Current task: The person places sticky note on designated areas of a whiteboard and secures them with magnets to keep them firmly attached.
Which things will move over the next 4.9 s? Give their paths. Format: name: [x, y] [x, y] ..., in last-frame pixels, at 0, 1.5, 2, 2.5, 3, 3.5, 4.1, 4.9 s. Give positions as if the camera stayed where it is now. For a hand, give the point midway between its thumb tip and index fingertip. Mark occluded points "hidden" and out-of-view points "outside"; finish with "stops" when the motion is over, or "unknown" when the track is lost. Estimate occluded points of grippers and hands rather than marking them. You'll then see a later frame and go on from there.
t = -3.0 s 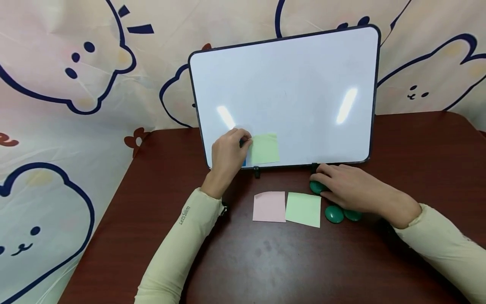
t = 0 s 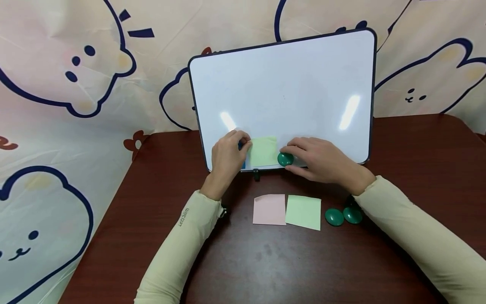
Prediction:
round green magnet: [285, 159] [268, 145] [264, 144] stops
left hand: [246, 142] [246, 141] [247, 141] [247, 141] [247, 141] [247, 141] [246, 141] [253, 161]
right hand: [280, 161] [263, 146] [259, 145] [257, 143] [256, 143] [259, 143] [275, 158] [300, 173]

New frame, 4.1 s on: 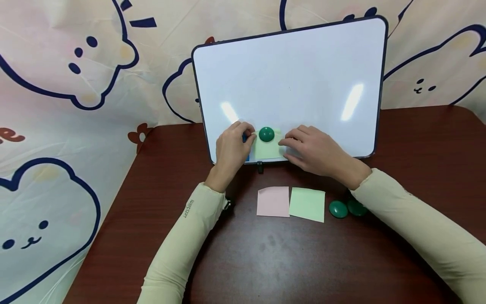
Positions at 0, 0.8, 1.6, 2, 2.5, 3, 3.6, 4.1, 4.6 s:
round green magnet: [358, 208] [358, 208] [358, 208] [357, 205] [355, 203] [353, 201] [352, 199] stops
pink sticky note: [273, 202] [273, 202] [273, 202] [274, 202] [274, 202] [267, 202] [269, 194] [270, 184] [274, 181]
left hand: [250, 134] [257, 155] [249, 194] [257, 198] [255, 197] [251, 190] [252, 184] [250, 175] [253, 171]
right hand: [279, 151] [305, 167] [330, 194] [338, 208] [342, 208] [342, 206] [344, 203] stops

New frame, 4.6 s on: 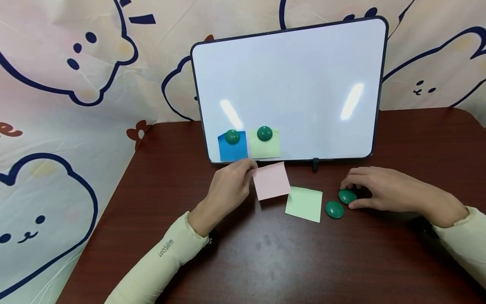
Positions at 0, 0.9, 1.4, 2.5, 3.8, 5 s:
pink sticky note: [271, 181] [264, 176] [280, 177] [292, 167] [301, 145] [301, 143]
left hand: [250, 170] [248, 161] [260, 164] [274, 155] [284, 135] [284, 133]

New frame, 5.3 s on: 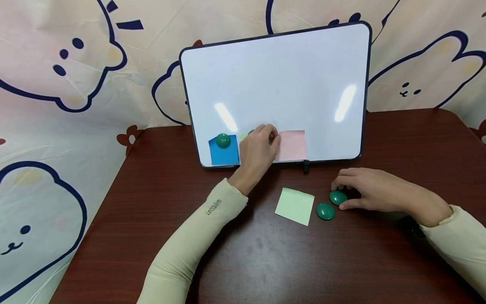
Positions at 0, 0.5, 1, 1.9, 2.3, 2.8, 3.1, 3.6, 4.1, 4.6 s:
round green magnet: [338, 197] [336, 194] [337, 180] [329, 165] [322, 162] [318, 154] [314, 155] [309, 153] [302, 149] [297, 145]
right hand: [330, 201] [330, 197] [332, 183] [325, 169] [318, 164] [313, 157] [309, 158] [305, 156] [298, 153] [292, 148]

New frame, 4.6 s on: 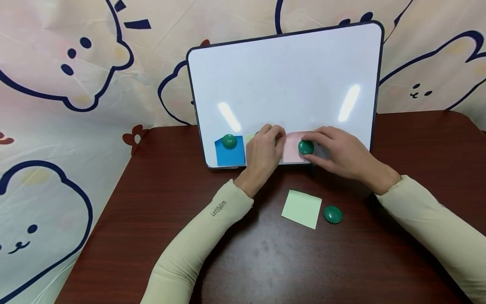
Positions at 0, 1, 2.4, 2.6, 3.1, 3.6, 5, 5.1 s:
round green magnet: [305, 147] [297, 136] stops
left hand: [281, 136] [281, 136] [279, 166] [277, 175] [274, 190] [284, 192] stops
right hand: [300, 150] [293, 139] [309, 169] [315, 178] [327, 203] [327, 214] stops

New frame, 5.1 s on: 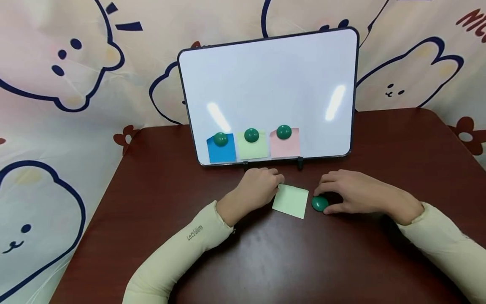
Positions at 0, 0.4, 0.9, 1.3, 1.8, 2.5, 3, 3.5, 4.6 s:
round green magnet: [320, 203] [321, 201] [322, 200] [322, 199] [322, 199] [324, 195] stops
light green sticky note: [290, 201] [291, 202] [293, 203] [294, 205] [290, 207] [293, 197] [296, 183] [299, 177] [303, 161]
left hand: [275, 185] [277, 188] [277, 190] [278, 189] [279, 188] [281, 180] [279, 170] [283, 167] [282, 153]
right hand: [315, 205] [316, 204] [317, 202] [317, 202] [317, 202] [319, 196] stops

